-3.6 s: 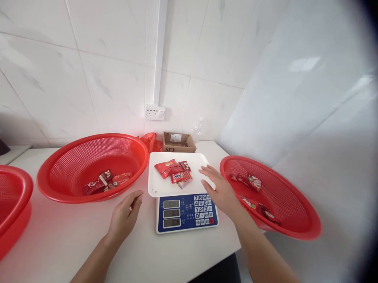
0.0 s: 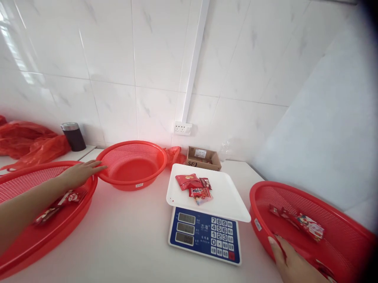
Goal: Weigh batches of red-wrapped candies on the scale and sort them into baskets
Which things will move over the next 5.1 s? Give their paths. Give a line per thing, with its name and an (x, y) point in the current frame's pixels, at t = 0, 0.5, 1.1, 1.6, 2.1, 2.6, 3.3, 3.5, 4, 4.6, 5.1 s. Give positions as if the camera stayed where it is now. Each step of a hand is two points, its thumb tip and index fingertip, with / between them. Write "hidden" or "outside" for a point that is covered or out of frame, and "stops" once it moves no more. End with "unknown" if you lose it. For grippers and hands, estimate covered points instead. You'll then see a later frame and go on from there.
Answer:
red plastic basket: (313, 232) (314, 235) (326, 245) (339, 253) (344, 253) (332, 246) (339, 253) (325, 242) stops
large red snack packet with cartoon print: (187, 181) (187, 181) (187, 181) (187, 181) (185, 169) (169, 170) (142, 174) stops
red candy bar wrapper with white lettering: (198, 191) (198, 191) (198, 191) (198, 191) (198, 191) (198, 191) (198, 191) (198, 191) (188, 182) (126, 183) (126, 183)
pastel pink candy packet: (203, 199) (203, 199) (203, 199) (203, 199) (203, 199) (203, 199) (203, 199) (203, 199) (203, 199) (203, 199) (190, 184)
right hand: (274, 247)/(270, 237) (275, 245)/(272, 238) (274, 240)/(275, 237) (274, 238)/(273, 236) (276, 241)/(270, 236) (273, 241)/(271, 236) (274, 236)/(275, 227) (237, 213)/(233, 199) (195, 184)/(192, 184) (192, 186)/(183, 176) (190, 187)/(187, 184)

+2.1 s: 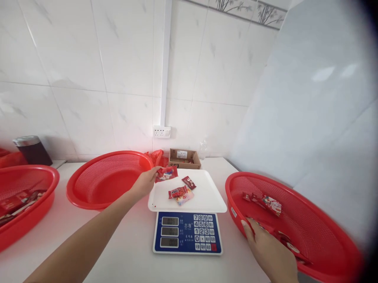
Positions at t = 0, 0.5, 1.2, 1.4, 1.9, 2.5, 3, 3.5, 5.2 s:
red plastic basket: (291, 223) (284, 220) (288, 224) (277, 218) stops
large red snack packet with cartoon print: (167, 173) (149, 177) (120, 185) stops
red candy bar wrapper with white lettering: (178, 192) (178, 192) (178, 192) (178, 192) (169, 185) (101, 198) stops
pastel pink candy packet: (185, 198) (185, 198) (185, 198) (185, 198) (185, 198) (185, 198) (172, 187) (123, 192) hidden
dark red candy packet: (189, 182) (189, 182) (189, 182) (189, 182) hidden hidden hidden (191, 184) (114, 195)
left hand: (159, 175)/(162, 170) (141, 184)/(140, 180) (127, 186)/(131, 180) (142, 204)/(145, 205) (142, 210)/(145, 212) (144, 209)/(147, 211) (144, 208)/(146, 210) (145, 208)/(146, 210) (141, 205)/(140, 204)
right hand: (247, 225)/(244, 222) (245, 226)/(244, 222) (245, 221)/(246, 213) (213, 207)/(210, 195) (176, 186)/(173, 187) (173, 189)/(164, 180) (171, 190)/(169, 188) (175, 175)/(174, 167) unknown

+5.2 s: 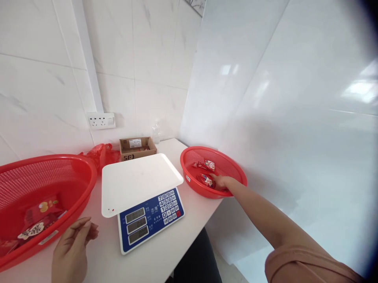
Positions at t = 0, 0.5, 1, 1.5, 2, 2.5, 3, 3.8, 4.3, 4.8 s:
large red packet with yellow characters: hidden hidden (199, 168) (183, 154) (130, 182) stops
small orange-red candy: hidden hidden hidden hidden (150, 173) (146, 189) stops
red candy packet with white circle: hidden hidden hidden hidden hidden (149, 170) (147, 168) (143, 174) stops
small red candy: hidden hidden hidden hidden hidden hidden hidden (154, 171) (144, 169) (144, 169)

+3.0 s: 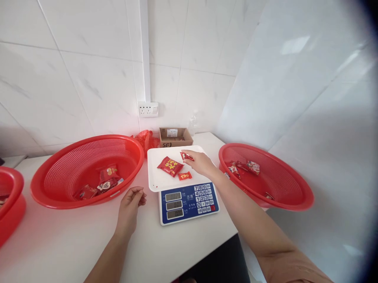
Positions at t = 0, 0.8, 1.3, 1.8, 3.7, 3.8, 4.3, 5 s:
small red candy: hidden (194, 160) (184, 156) stops
red jujube packet with white characters: hidden hidden hidden hidden hidden (237, 153) (192, 170) (192, 170)
right hand: (185, 160)/(181, 151) (190, 164)/(187, 153) (211, 156)/(206, 150) (235, 181)/(230, 165) unknown

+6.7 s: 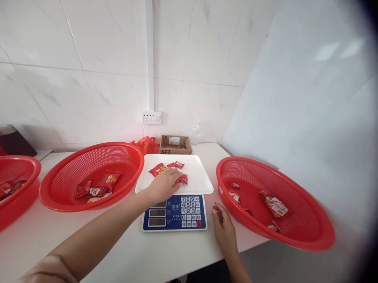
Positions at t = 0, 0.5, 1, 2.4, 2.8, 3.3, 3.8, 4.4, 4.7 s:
red jujube packet with white characters: (182, 179) (181, 171) (182, 213) (177, 218) (176, 220) (173, 209) (170, 217) stops
left hand: (180, 184)/(184, 177) (180, 171)/(181, 165) (181, 209)/(179, 197) (176, 226)/(175, 243) (176, 224)/(169, 243) (172, 205)/(169, 216) (162, 205)/(163, 221) (156, 204)/(153, 230) (158, 205)/(154, 229)
right hand: (214, 210)/(214, 204) (216, 211)/(214, 206) (192, 206)/(184, 206) (174, 218)/(166, 233) (173, 219)/(161, 227) (174, 204)/(171, 219) (177, 206)/(180, 229) (184, 211)/(184, 236) (185, 203)/(183, 219)

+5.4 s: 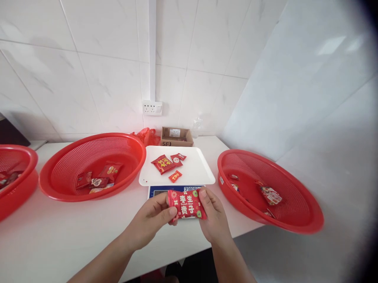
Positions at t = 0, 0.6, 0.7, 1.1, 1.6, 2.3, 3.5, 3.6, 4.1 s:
small red candy: (181, 156) (181, 156) (181, 156) (181, 156) (181, 156) (187, 156) (167, 246) (167, 246) (168, 243)
red jujube packet with white characters: (186, 204) (178, 197) (182, 188) (185, 170) (181, 170) stops
left hand: (178, 207)/(179, 213) (170, 195)/(162, 207) (166, 193)/(162, 205) (152, 199)/(148, 212) (142, 206)/(137, 221) (145, 208)/(139, 223) (169, 243)/(161, 260) (168, 242)/(160, 261) (169, 239)/(157, 258)
right hand: (200, 189)/(194, 200) (188, 191)/(193, 205) (195, 180)/(198, 193) (194, 168)/(197, 177) (181, 163)/(179, 163) (190, 160)/(186, 160) (161, 259)/(174, 271) (160, 258)/(174, 270) (159, 256)/(174, 265)

